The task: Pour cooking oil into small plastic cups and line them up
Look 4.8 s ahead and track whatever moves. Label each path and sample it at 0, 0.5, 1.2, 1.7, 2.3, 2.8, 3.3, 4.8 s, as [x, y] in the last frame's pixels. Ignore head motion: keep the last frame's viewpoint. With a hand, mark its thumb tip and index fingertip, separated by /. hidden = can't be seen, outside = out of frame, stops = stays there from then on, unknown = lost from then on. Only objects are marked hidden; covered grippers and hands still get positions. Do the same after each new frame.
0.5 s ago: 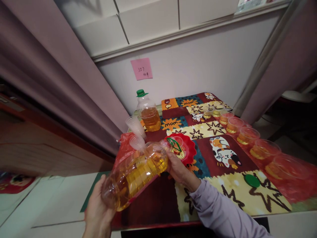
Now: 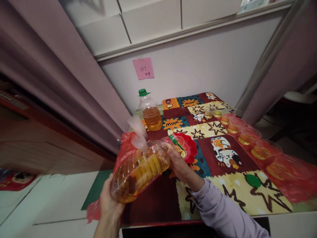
open oil bottle with green handle: [142, 171] [139, 172] [138, 165] [130, 168] [130, 168] [130, 168] [128, 172] hidden
small clear plastic cup: [179, 143] [179, 143] [176, 145] [176, 145] [209, 112] [213, 113] [214, 117] [214, 117]
small clear plastic cup: [140, 143] [140, 143] [140, 143] [140, 143] [140, 143] [140, 143] [140, 143] [144, 138]
left hand: [116, 176]/[117, 173] [117, 172]/[117, 168] [138, 180]/[123, 154] [129, 181]/[118, 157] unknown
right hand: [167, 150]/[160, 144] [155, 158]/[153, 149] [171, 148]/[175, 130] [173, 148]/[175, 134] [206, 118]/[209, 112] [210, 118]/[214, 112] [208, 116]/[217, 113] [141, 140]/[144, 139]

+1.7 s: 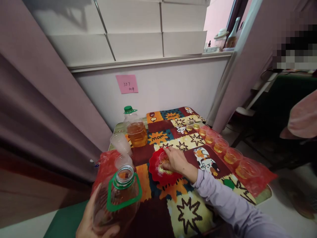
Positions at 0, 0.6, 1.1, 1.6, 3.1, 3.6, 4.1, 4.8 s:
open oil bottle with green handle: [118, 200] [118, 201] [118, 201] [116, 206] hidden hidden hidden [140, 200]
small clear plastic cup: [165, 162] [192, 127] [194, 127] [196, 131] stops
small clear plastic cup: [123, 163] [123, 163] [123, 163] [123, 163] [131, 158] [153, 143] [167, 163] [167, 160]
right hand: [163, 166]/[164, 150] [190, 133]/[191, 127] [192, 132]/[195, 127] [191, 130]/[197, 127] [128, 162]/[131, 160] [152, 149]/[151, 150] [167, 167]/[165, 162] [140, 237]/[140, 182]

